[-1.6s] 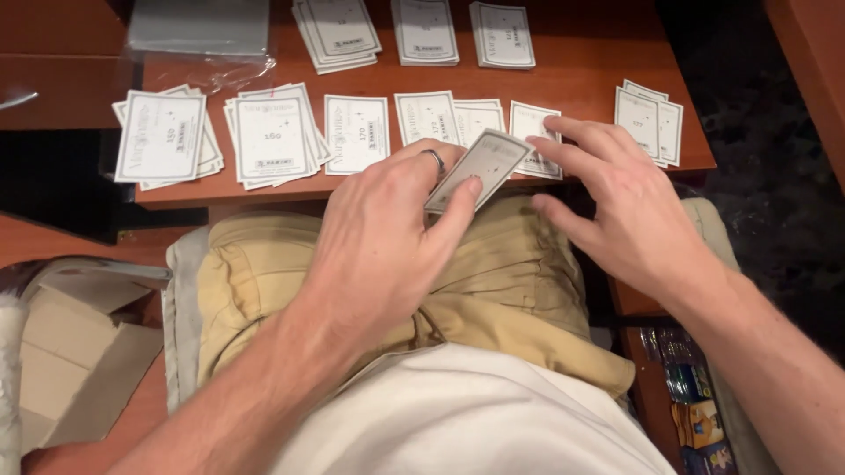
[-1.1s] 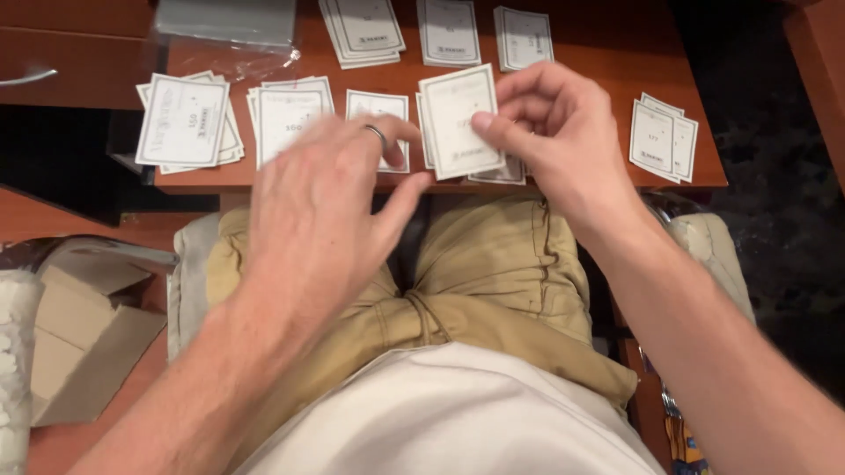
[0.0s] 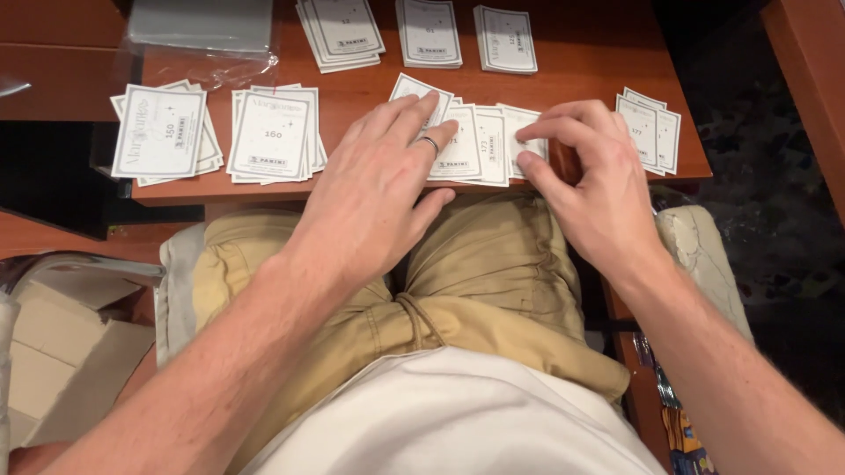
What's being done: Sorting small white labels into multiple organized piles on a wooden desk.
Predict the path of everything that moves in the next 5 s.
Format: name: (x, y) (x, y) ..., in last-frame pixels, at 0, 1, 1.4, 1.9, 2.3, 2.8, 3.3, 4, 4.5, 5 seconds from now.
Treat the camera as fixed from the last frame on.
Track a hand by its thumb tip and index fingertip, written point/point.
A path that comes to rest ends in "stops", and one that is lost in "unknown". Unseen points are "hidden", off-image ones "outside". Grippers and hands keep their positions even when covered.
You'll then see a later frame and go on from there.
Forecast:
loose pile of white labels: (275, 133) (275, 133) (275, 133) (275, 133) (275, 133) (275, 133) (275, 133) (275, 133) (269, 163) (320, 222)
small stack of white labels: (648, 132) (648, 132) (611, 129) (496, 184) (479, 211) (485, 184) (606, 57) (584, 39) stops
white label: (524, 140) (473, 184) hidden hidden hidden hidden hidden hidden hidden hidden
left hand: (450, 191)/(448, 123) (419, 152)/(428, 143) (481, 205)/(488, 205) (469, 155)/(500, 194) (490, 163)/(497, 206) (471, 182)/(504, 179) (414, 228)/(421, 230) (211, 160)/(340, 211) (267, 164)/(304, 175) (341, 205)/(362, 225)
right hand: (520, 156)/(519, 141) (514, 212)/(463, 151) (623, 159)/(601, 98) (498, 197)/(470, 144) (411, 255)/(452, 99) (447, 270)/(445, 115) (579, 119)/(583, 73) (476, 113)/(482, 87) (278, 209)/(291, 157) (311, 293)/(258, 110)

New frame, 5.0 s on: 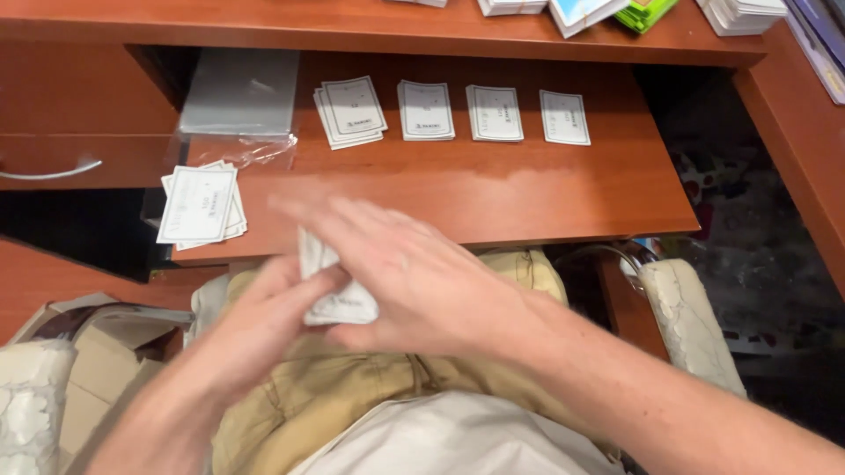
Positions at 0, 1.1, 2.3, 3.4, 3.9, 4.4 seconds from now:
loose pile of white labels: (333, 284) (235, 207) (410, 174) (281, 157) (327, 193) (461, 191)
white label: hidden (323, 186) (289, 222) stops
white label: hidden hidden (569, 118) (553, 129) stops
left hand: (352, 267)/(371, 283) (243, 209)/(270, 180) (406, 186)/(405, 177) (284, 170)/(252, 118) (300, 201)/(325, 147) (415, 234)/(389, 144)
right hand: (322, 347)/(284, 199) (332, 168)/(344, 165) (574, 113)/(596, 90) (350, 114)/(357, 143) (420, 184)/(426, 153) (479, 185)/(488, 179)

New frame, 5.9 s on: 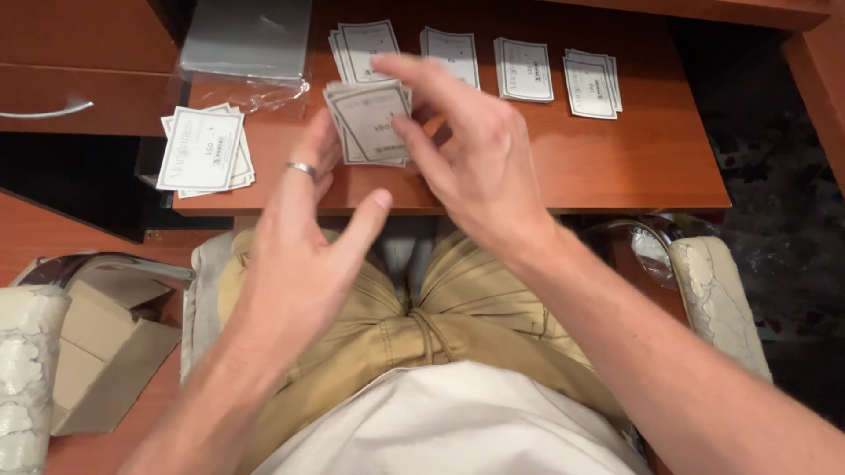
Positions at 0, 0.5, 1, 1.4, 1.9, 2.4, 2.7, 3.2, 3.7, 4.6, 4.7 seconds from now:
loose pile of white labels: (205, 150) (205, 150) (253, 151) (320, 172) (396, 186) (375, 220) (337, 185) (241, 137) (211, 126) (255, 135) (266, 140)
loose pile of white labels: (371, 123) (599, 84) hidden hidden hidden hidden hidden hidden hidden hidden hidden
white label: hidden hidden hidden hidden hidden hidden hidden (338, 131) (351, 151) (341, 157) (341, 157)
white label: hidden hidden hidden hidden hidden hidden hidden hidden hidden (537, 154) (554, 156)
left hand: (383, 197)/(319, 116) (316, 176)/(305, 132) (287, 177)/(257, 124) (325, 210)/(317, 174) (357, 210)/(341, 225) (368, 216)/(399, 229) (356, 210)/(382, 209) (280, 159)/(300, 142) (241, 138)/(263, 145) (296, 160)/(318, 153) (309, 167)/(328, 167)
right hand: (400, 124)/(383, 74) (620, 65)/(610, 42) (622, 61)/(614, 49) (484, 184)/(468, 162) (402, 239)/(394, 188) (380, 273)/(374, 221) (368, 225)/(394, 123) (365, 123)/(382, 133) (365, 140)/(365, 111) (540, 150)/(550, 111) (553, 152)/(568, 106)

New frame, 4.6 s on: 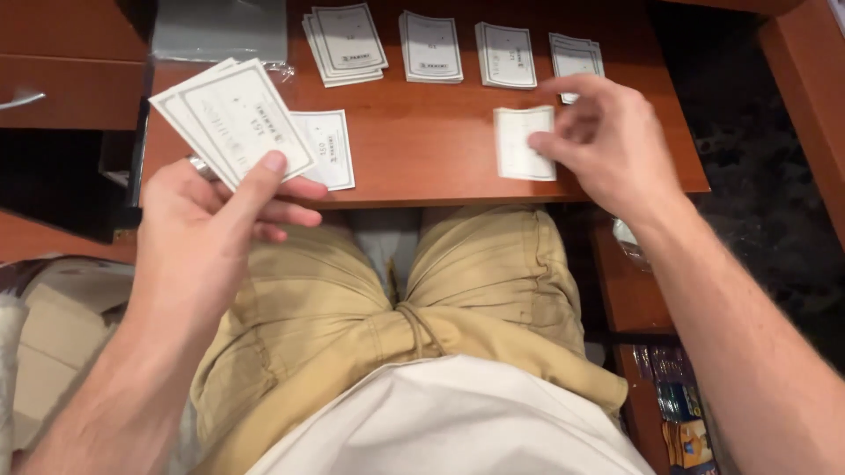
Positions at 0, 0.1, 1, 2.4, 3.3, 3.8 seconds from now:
loose pile of white labels: (235, 125) (248, 128) (324, 154) (398, 153) (525, 185) hidden
small stack of white labels: (577, 58) (577, 58) (577, 58) (577, 58) (577, 58) (569, 78)
white label: (524, 142) (541, 144) (545, 143) (545, 143) hidden hidden
white label: (248, 121) (263, 126) (389, 151) hidden hidden hidden
left hand: (278, 152)/(301, 145) (292, 159)/(312, 160) (352, 198)/(369, 184) (389, 245)/(379, 195) (409, 261)/(412, 258) (421, 264)/(432, 262)
right hand: (527, 139)/(536, 99) (541, 141)/(555, 94) (381, 134)/(395, 150) (405, 149)/(399, 103) (548, 204)/(505, 139) (559, 104)/(559, 50)

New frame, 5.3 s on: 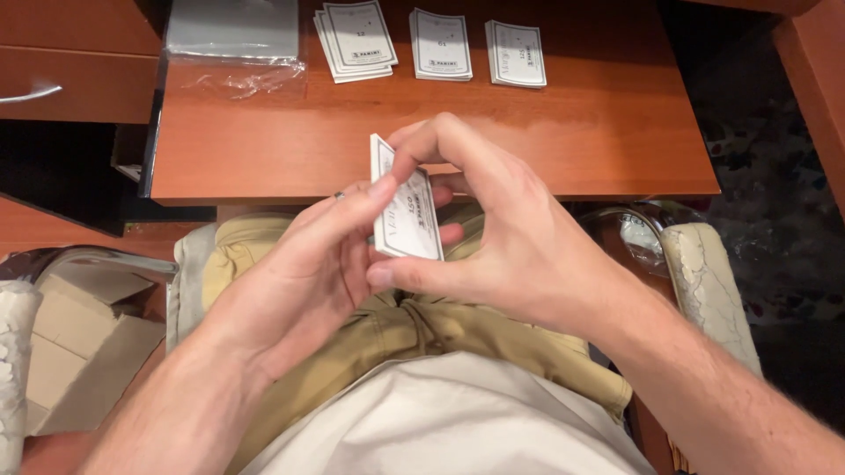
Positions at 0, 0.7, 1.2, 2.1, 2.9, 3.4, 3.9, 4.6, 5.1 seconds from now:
thick stack of white labels: (516, 54) (516, 54) (520, 71) (491, 210) (323, 126) (265, 139) (255, 129) (276, 139) (344, 148)
small stack of white labels: (404, 205) (605, 79) (606, 74) (607, 65) stops
white label: hidden hidden hidden hidden hidden (340, 125) (403, 135) (417, 135) (417, 135)
white label: hidden hidden hidden hidden hidden hidden (298, 128) (321, 142) (498, 114)
left hand: (389, 186)/(437, 173) (440, 235)/(454, 246) (438, 205)/(456, 226) (467, 219)/(480, 227) (363, 115)/(357, 104) (297, 122)/(323, 111) (279, 118)/(264, 97) (300, 134)/(299, 118) (349, 133)/(382, 124)
right hand: (373, 276)/(400, 180) (588, 109)/(590, 77) (506, 117)/(508, 74) (457, 269)/(464, 201) (403, 172)/(409, 141) (359, 134)/(384, 141) (411, 140)/(436, 153) (449, 100)/(462, 117) (506, 123)/(516, 99)

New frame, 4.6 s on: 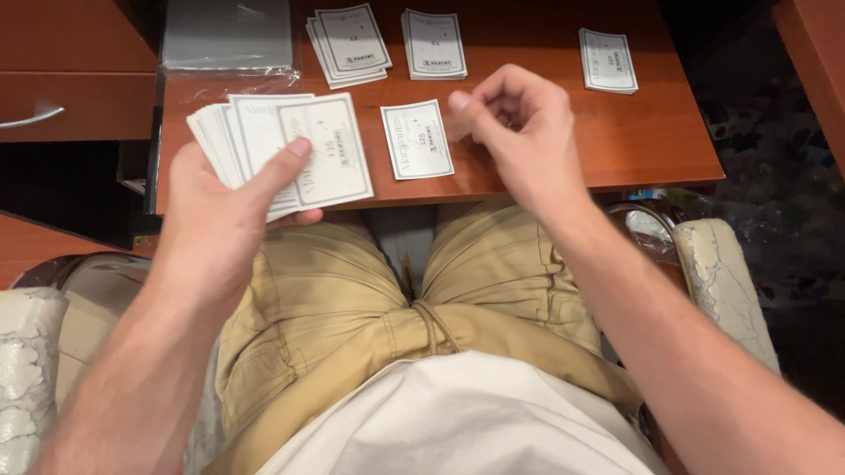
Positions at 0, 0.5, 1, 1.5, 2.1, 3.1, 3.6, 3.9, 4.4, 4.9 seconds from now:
thick stack of white labels: (284, 153) (349, 161) (385, 149) (432, 186) (453, 192) (356, 143) (377, 151) (383, 149) (414, 150) (416, 128)
white label: (417, 140) (417, 140) (416, 135) (415, 129) (445, 136) (453, 145) (453, 145) (453, 145) hidden hidden
white label: (326, 150) (500, 113) (518, 141) (518, 141) (532, 141) (510, 141) stops
white label: hidden (370, 154) (422, 141) (606, 141) hidden hidden (612, 141) stops
white label: hidden hidden hidden hidden hidden (390, 140) (472, 137) (638, 97) (623, 154) (623, 154)
white label: hidden hidden hidden hidden hidden hidden (404, 153) (408, 145) (458, 146) (654, 112)
left hand: (306, 146)/(304, 128) (355, 143)/(385, 130) (401, 137)/(414, 132) (441, 192)/(415, 203) (465, 198)/(449, 175) (370, 128)/(340, 129) (406, 138)/(406, 132) (384, 133)/(403, 130) (432, 140)/(430, 136) (437, 101)/(454, 103)
right hand: (451, 102)/(465, 119) (509, 122)/(518, 96) (532, 132)/(544, 95) (602, 139)/(615, 108) (541, 164)/(540, 130) (546, 129)/(551, 94) (482, 115)/(497, 123) (642, 79)/(651, 52) (615, 75)/(619, 77) (667, 94)/(676, 70)

